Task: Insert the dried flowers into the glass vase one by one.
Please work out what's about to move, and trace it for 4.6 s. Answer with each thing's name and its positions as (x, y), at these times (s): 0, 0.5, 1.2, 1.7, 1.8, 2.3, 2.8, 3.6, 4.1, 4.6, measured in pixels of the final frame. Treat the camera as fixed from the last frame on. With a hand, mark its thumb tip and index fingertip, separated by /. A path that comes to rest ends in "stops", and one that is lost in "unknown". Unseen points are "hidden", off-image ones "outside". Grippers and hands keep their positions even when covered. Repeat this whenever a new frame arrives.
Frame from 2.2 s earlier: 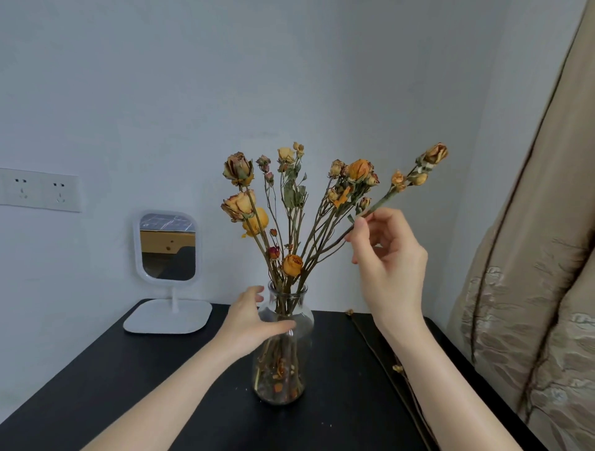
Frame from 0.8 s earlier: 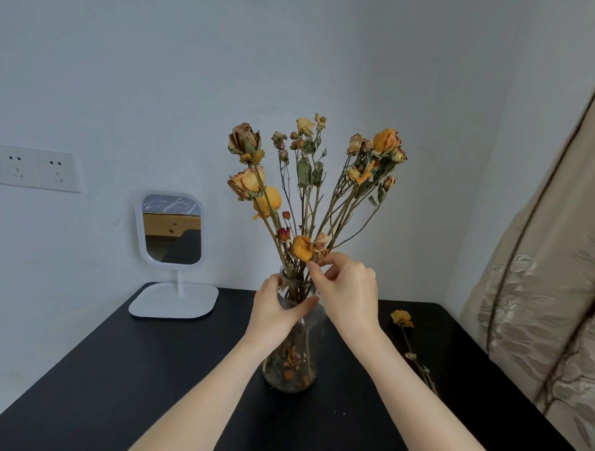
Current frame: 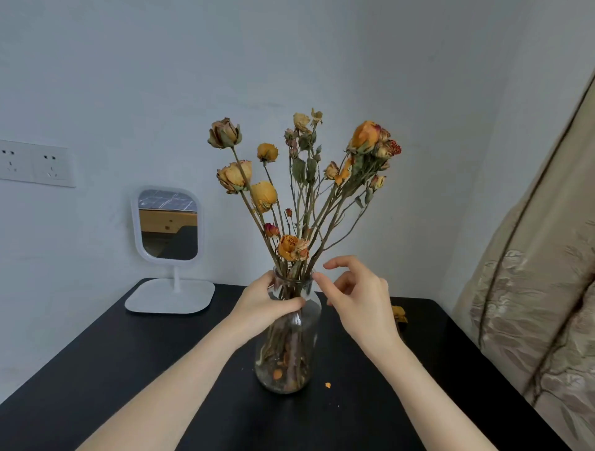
bunch of dried roses: (299, 195) (296, 192) (288, 191) (280, 192) stops
long thin dried stem with a small bud: (402, 354) (402, 354) (402, 354) (402, 354) (402, 354) (402, 354) (420, 378) (403, 376) (415, 329) (378, 144)
short dried stem with a small orange bud: (432, 379) (432, 379) (432, 379) (432, 379) (432, 379) (432, 379) (478, 410) (479, 399) (501, 352) (477, 324)
left hand: (305, 297)/(295, 273) (310, 292)/(281, 259) (302, 295)/(276, 267) (289, 294)/(283, 272) (292, 297)/(284, 273) (317, 379)/(322, 371) (406, 369)/(405, 377) (381, 348)/(382, 350) (406, 318)/(407, 326) (347, 200)/(346, 201)
right hand: (315, 272)/(324, 265) (342, 303)/(344, 299) (341, 326)/(342, 323) (348, 329)/(348, 325) (350, 329)/(350, 325) (403, 336)/(402, 335) (426, 381)/(439, 388) (426, 388)/(436, 397) (422, 322)/(428, 336) (382, 282)/(387, 298)

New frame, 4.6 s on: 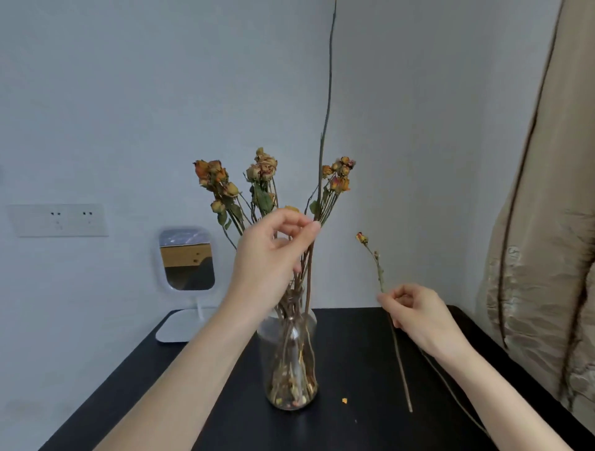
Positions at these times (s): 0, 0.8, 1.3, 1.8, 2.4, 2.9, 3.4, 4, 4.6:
long thin dried stem with a small bud: (320, 177) (290, 161) (284, 171) (290, 221) (294, 266) (285, 245) stops
short dried stem with a small orange bud: (390, 319) (369, 321) (359, 316) (356, 318) (350, 314) (339, 229) (297, 246) (288, 276) (283, 282)
left hand: (317, 222)/(316, 224) (290, 204)/(290, 207) (284, 211)/(284, 215) (294, 238)/(285, 248) (297, 253)/(292, 258) (280, 314)/(255, 315) (310, 304)/(288, 289) (309, 308)/(293, 285) (307, 306)/(291, 283)
right hand: (376, 292)/(383, 307) (357, 295)/(363, 307) (348, 290)/(353, 301) (345, 292)/(351, 303) (341, 292)/(346, 303) (346, 218)/(343, 227) (302, 242)/(305, 246) (291, 260)/(290, 261) (288, 252)/(291, 249)

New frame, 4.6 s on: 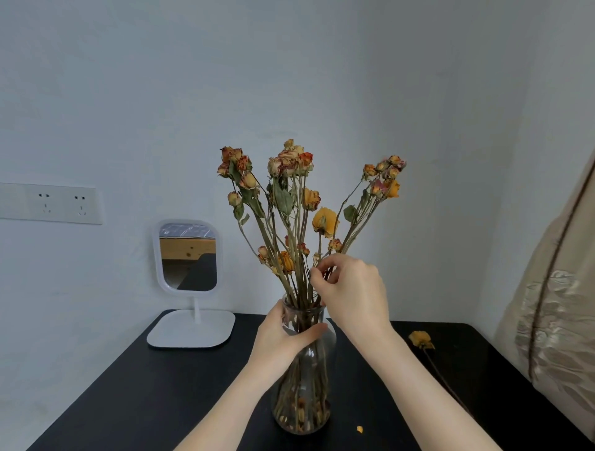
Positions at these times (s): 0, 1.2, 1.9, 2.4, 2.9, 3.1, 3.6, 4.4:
dried yellow rose on a long stem: (446, 386) (491, 441) (483, 419) (475, 333) (495, 371) (496, 295) (497, 169) (401, 170)
right hand: (312, 260)/(314, 257) (463, 407)/(491, 407) (459, 404)/(462, 411) (439, 289)/(434, 295) (452, 317)/(451, 332) (470, 264)/(465, 277) (461, 160)/(453, 181) (387, 163)/(376, 178)

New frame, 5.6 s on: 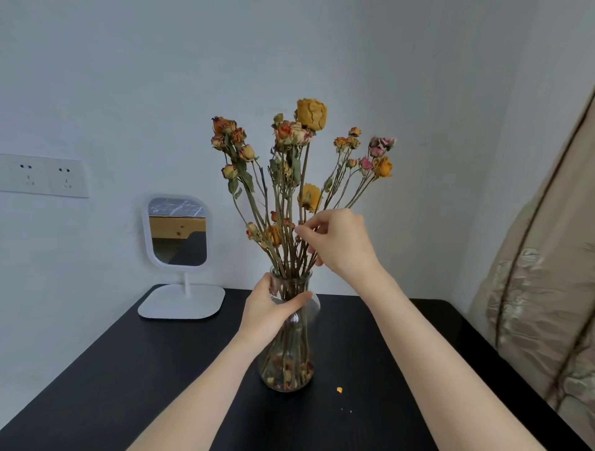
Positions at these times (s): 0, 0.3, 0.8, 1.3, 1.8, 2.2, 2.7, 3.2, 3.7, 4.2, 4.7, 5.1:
dried yellow rose on a long stem: (301, 232) (297, 249) (278, 244) (278, 244) (278, 244) (278, 244) (276, 240) (273, 244) (258, 253) (256, 255) (260, 253) (261, 251)
left hand: (313, 289)/(293, 275) (312, 289)/(291, 270) (302, 294)/(288, 282) (304, 289)/(278, 268) (295, 300)/(293, 278) (296, 273)/(283, 253) (283, 259)/(288, 257) (297, 280)/(279, 254) (276, 265)/(284, 267) (274, 257)/(274, 267) (291, 279)/(290, 272) (285, 269)/(289, 268)
right hand: (297, 222)/(301, 229) (295, 233)/(301, 242) (304, 254)/(311, 264) (298, 276)/(305, 257) (294, 292)/(296, 279) (306, 263)/(302, 263) (307, 252)/(308, 259) (295, 270)/(300, 255) (293, 264)/(292, 248) (298, 271)/(298, 250) (290, 278)/(301, 250) (285, 273)/(300, 251)

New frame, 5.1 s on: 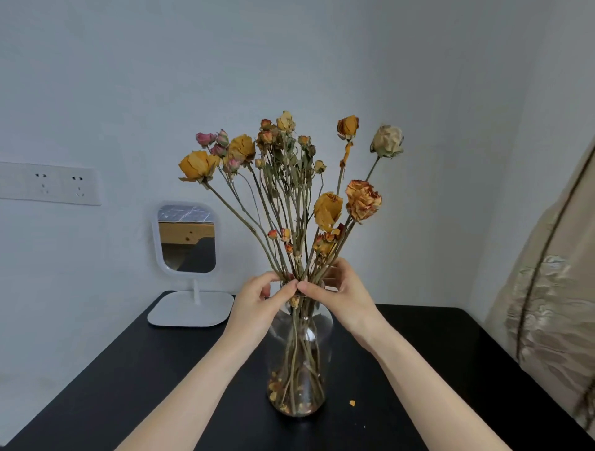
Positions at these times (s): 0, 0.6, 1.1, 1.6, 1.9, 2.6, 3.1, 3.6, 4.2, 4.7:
left hand: (295, 278)/(300, 277) (303, 257)/(304, 257) (314, 283)/(279, 261) (314, 279)/(306, 271) (318, 274)/(304, 265) (317, 277)/(306, 266) (324, 269)/(325, 264) (286, 272)/(266, 268) (308, 263)/(303, 255) (298, 257)/(300, 252)
right hand: (296, 282)/(310, 259) (310, 284)/(313, 261) (312, 276)/(308, 273) (328, 275)/(314, 271) (323, 271)/(315, 267) (320, 265)/(328, 268) (325, 257)/(335, 252) (345, 238)/(336, 242) (320, 262)/(317, 241) (323, 260)/(315, 245)

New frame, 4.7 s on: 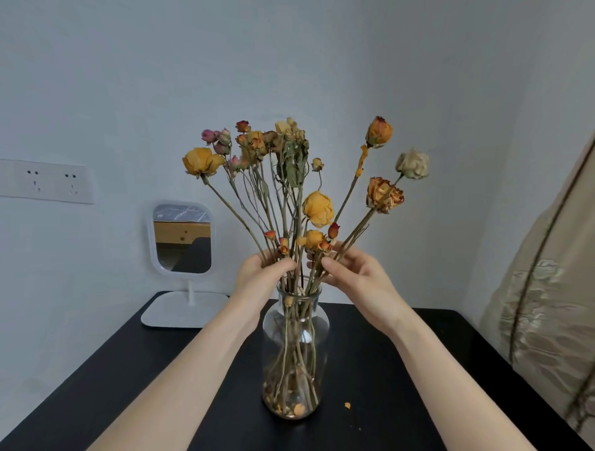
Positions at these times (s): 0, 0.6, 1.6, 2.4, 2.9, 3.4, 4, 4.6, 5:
left hand: (295, 259)/(298, 253) (301, 265)/(295, 255) (276, 243)/(271, 242) (294, 258)/(297, 251) (321, 274)/(316, 267) (321, 228)/(323, 234) (326, 230)/(325, 234) (311, 248)/(308, 235) (301, 247)/(300, 252)
right hand: (321, 262)/(312, 246) (322, 266)/(333, 255) (329, 244)/(327, 230) (315, 268)/(302, 260) (318, 255)/(309, 268) (323, 261)/(310, 259) (322, 248)/(313, 262) (318, 265)/(316, 250) (316, 261)/(316, 249)

